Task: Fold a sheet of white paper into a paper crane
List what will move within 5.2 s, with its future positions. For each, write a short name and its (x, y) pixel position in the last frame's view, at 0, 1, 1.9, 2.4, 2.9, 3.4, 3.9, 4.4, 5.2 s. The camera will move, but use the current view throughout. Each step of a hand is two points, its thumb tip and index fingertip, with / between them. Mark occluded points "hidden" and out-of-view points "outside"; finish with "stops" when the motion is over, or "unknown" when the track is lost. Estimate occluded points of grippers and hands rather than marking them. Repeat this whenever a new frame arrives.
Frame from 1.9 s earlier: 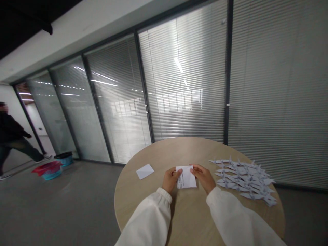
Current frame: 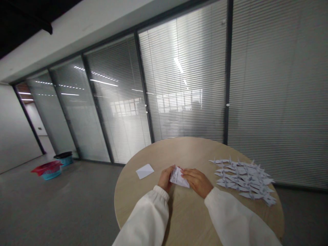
partly folded white paper: (179, 177) (183, 180) (184, 185) (183, 185) (184, 187) (182, 183) (183, 183) (184, 180) (184, 180)
left hand: (176, 166)/(181, 170) (183, 170)/(184, 173) (184, 172)/(183, 175) (181, 169)/(183, 175) (185, 174)/(183, 176) (182, 171)/(181, 172) (182, 171)/(181, 172) (180, 169)/(179, 170) (184, 174)/(183, 181)
right hand: (187, 178)/(180, 178) (185, 174)/(185, 173) (184, 177)/(183, 180) (184, 178)/(183, 181) (184, 179)/(184, 182) (185, 177)/(184, 181) (185, 177)/(185, 181) (187, 173)/(187, 175) (189, 173)/(184, 166)

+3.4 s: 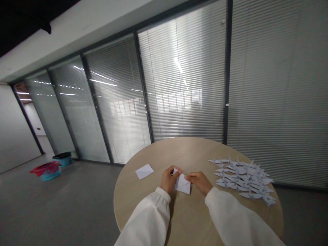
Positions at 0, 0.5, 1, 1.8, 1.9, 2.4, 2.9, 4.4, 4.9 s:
partly folded white paper: (183, 183) (184, 183) (184, 180) (185, 180) (183, 176) (181, 171) (184, 173) (187, 173) (188, 172)
left hand: (183, 171)/(181, 172) (183, 171)/(182, 172) (181, 170)/(180, 171) (184, 174)/(184, 181) (182, 172)/(182, 177) (180, 170)/(182, 171) (184, 174)/(186, 172) (187, 177)/(187, 180) (189, 181)/(187, 178)
right hand: (185, 177)/(185, 182) (185, 177)/(186, 181) (188, 173)/(187, 176) (189, 173)/(184, 166) (190, 174)/(183, 169) (185, 182)/(184, 178) (187, 176)/(188, 176) (188, 175)/(192, 166) (189, 172)/(191, 166)

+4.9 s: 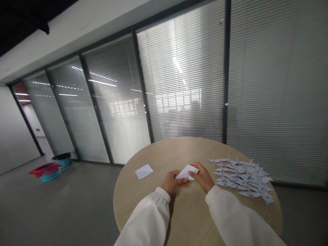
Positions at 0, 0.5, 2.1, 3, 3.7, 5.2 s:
partly folded white paper: (187, 172) (185, 174) (186, 179) (186, 179) (184, 182) (185, 177)
left hand: (188, 180)/(186, 178) (184, 172)/(180, 174) (180, 168)/(180, 172) (178, 166)/(182, 170) (177, 167)/(177, 174) (182, 170)/(182, 176)
right hand: (189, 172)/(190, 166) (186, 175)/(188, 172) (184, 179)/(186, 180) (184, 180)/(187, 180) (181, 184)/(182, 182) (183, 179)/(182, 177)

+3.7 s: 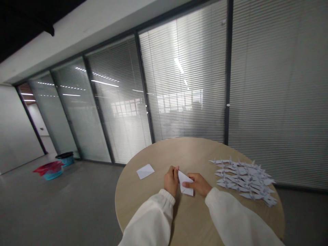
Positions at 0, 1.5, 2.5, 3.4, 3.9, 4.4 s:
partly folded white paper: (186, 183) (187, 178) (188, 176) (187, 169) (187, 169) (185, 175)
left hand: (178, 168)/(179, 175) (184, 171)/(183, 177) (184, 171)/(183, 178) (186, 174)/(183, 165) (183, 175)/(184, 163) (181, 169)/(182, 173)
right hand: (183, 185)/(184, 183) (185, 180)/(184, 178) (186, 178)/(184, 175) (192, 169)/(190, 173) (193, 169)/(190, 172) (189, 171)/(188, 174)

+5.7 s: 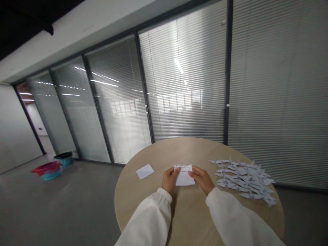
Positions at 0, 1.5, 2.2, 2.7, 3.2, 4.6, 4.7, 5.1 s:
partly folded white paper: (184, 176) (182, 178) (181, 179) (181, 180) (180, 180) (184, 185) stops
left hand: (181, 169)/(183, 168) (178, 166)/(182, 173) (178, 167)/(181, 172) (180, 168)/(182, 173) stops
right hand: (189, 172)/(186, 168) (188, 176)/(183, 172) (188, 179)/(181, 176) (187, 180)/(181, 178) (187, 181)/(180, 178) (185, 177)/(184, 179) (185, 177)/(184, 180) (184, 179)/(184, 182)

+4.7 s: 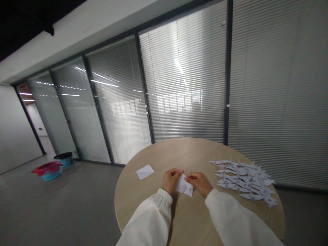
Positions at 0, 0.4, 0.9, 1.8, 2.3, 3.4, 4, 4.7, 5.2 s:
partly folded white paper: (184, 186) (184, 187) (184, 189) (184, 185) (184, 185) (186, 178) (191, 179) (182, 173) (184, 173)
right hand: (185, 178)/(185, 180) (184, 180)/(184, 183) (185, 180)/(185, 183) (185, 179)/(186, 184) (185, 178)/(185, 182) (189, 172)/(189, 175) (194, 167)/(193, 170) (189, 178)/(184, 174) (187, 177)/(186, 178)

